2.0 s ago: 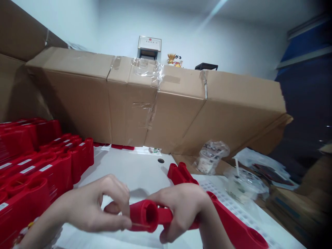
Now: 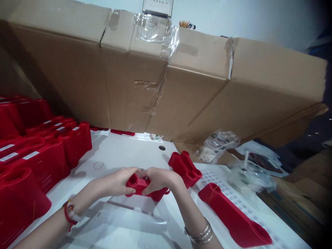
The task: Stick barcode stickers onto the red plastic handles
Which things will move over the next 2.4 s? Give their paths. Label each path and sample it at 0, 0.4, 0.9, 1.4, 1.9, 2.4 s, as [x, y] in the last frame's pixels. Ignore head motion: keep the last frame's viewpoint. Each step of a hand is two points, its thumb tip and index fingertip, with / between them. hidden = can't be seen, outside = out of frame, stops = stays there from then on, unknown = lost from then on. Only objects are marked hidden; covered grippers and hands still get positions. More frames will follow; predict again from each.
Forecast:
stack of red plastic handles: [147, 188] [143, 187] [139, 184] [139, 180] [145, 191] [145, 191]
left hand: [135, 191]/[142, 180] [136, 190]/[142, 177] [132, 193]/[140, 158] [130, 196]/[141, 155] [133, 197]/[134, 157] [135, 189]/[136, 180]
right hand: [145, 196]/[145, 187] [149, 188]/[146, 186] [144, 181]/[144, 181] [146, 179]/[143, 181] [148, 178]/[151, 176] [149, 177]/[150, 172]

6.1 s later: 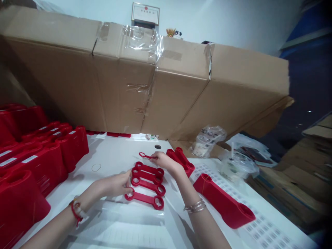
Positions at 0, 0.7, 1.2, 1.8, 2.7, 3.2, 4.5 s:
barcode sticker sheet: [127, 227] [127, 227] [127, 227] [127, 227] [127, 227] [127, 227] [123, 171]
left hand: [133, 191]/[134, 183] [132, 187]/[133, 182] [132, 188]/[132, 183] [133, 189]/[132, 185] [130, 187]/[127, 185] [133, 199]/[131, 193] [122, 137]/[121, 143]
right hand: [149, 162]/[149, 159] [147, 167]/[147, 164] [146, 185]/[146, 182] [148, 175]/[148, 172] [147, 193]/[148, 194] [149, 198]/[147, 200] [156, 144]/[142, 152]

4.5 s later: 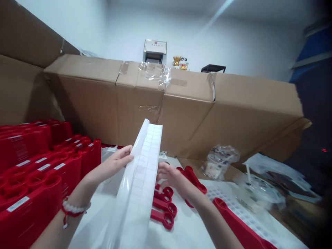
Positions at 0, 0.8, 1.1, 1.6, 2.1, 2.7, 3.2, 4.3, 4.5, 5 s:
barcode sticker sheet: [139, 183] [140, 147] [146, 163] [173, 168] [183, 171] [177, 175] [174, 176] [205, 164] [208, 166] [208, 172]
left hand: [137, 153]/[135, 159] [140, 151]/[140, 153] [143, 150]/[140, 155] [163, 178]/[159, 174] [161, 171]/[156, 180] [165, 186]/[163, 186] [160, 172]/[158, 169] [158, 181]/[151, 168] [156, 174]/[151, 165] [155, 196]/[155, 177]
right hand: [165, 162]/[152, 169] [138, 181]/[130, 165] [142, 177]/[139, 182] [183, 147]/[177, 147] [197, 145]/[192, 144] [177, 151]/[176, 154] [182, 147]/[181, 148] [215, 143]/[217, 140] [220, 143]/[223, 142] [223, 145]/[219, 145]

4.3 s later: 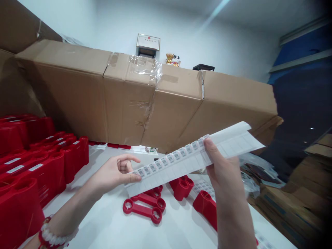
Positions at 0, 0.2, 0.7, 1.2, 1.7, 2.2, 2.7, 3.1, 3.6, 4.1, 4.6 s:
barcode sticker sheet: [192, 159] [194, 160] [194, 166] [190, 188] [181, 201] [166, 196] [147, 178] [141, 182] [137, 182] [136, 178] [154, 173]
red plastic handle: [142, 210] [142, 210] [142, 210] [146, 214] [141, 221] [146, 209] [134, 193] [127, 177] [119, 180] [121, 180] [140, 163]
barcode sticker: hidden hidden hidden hidden hidden hidden hidden hidden [125, 146] [122, 147] [127, 153]
left hand: [145, 177]/[139, 164] [143, 170]/[139, 162] [143, 193]/[143, 173] [142, 218]/[145, 215] [138, 232]/[136, 224] [152, 216]/[145, 220] [144, 193]/[136, 197] [136, 178]/[133, 172] [125, 143]/[122, 148] [124, 144]/[120, 151] [131, 156]/[128, 170]
right hand: [202, 137]/[204, 135] [207, 137]/[209, 137] [210, 140]/[206, 140] [190, 155]/[190, 156] [175, 161]/[177, 163] [157, 166]/[158, 166] [145, 163]/[141, 156] [138, 163]/[135, 163] [131, 166]/[141, 175] [133, 166]/[137, 172] [152, 151]/[157, 160]

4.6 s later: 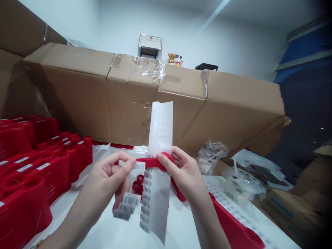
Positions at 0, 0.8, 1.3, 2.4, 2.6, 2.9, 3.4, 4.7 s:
red plastic handle: [146, 163] [143, 165] [143, 166] [150, 153] [137, 158] [135, 163] [145, 166] [160, 196]
barcode sticker: [132, 153] [142, 166] [142, 167] [151, 154] [138, 159] [134, 163] [145, 166] [160, 197]
barcode sticker: hidden hidden hidden hidden [87, 121] [115, 131] [125, 139] [106, 131]
left hand: [136, 156]/[134, 170] [142, 159]/[139, 172] [141, 158]/[138, 172] [116, 145]/[98, 145] [137, 162]/[102, 137] [136, 158]/[113, 137] [134, 154]/[128, 156] [112, 150]/[102, 133]
right hand: [157, 152]/[161, 160] [161, 153]/[165, 163] [162, 154]/[160, 156] [168, 146]/[168, 152] [158, 150]/[157, 153] [155, 153]/[154, 154] [164, 160]/[157, 145] [171, 160]/[159, 160]

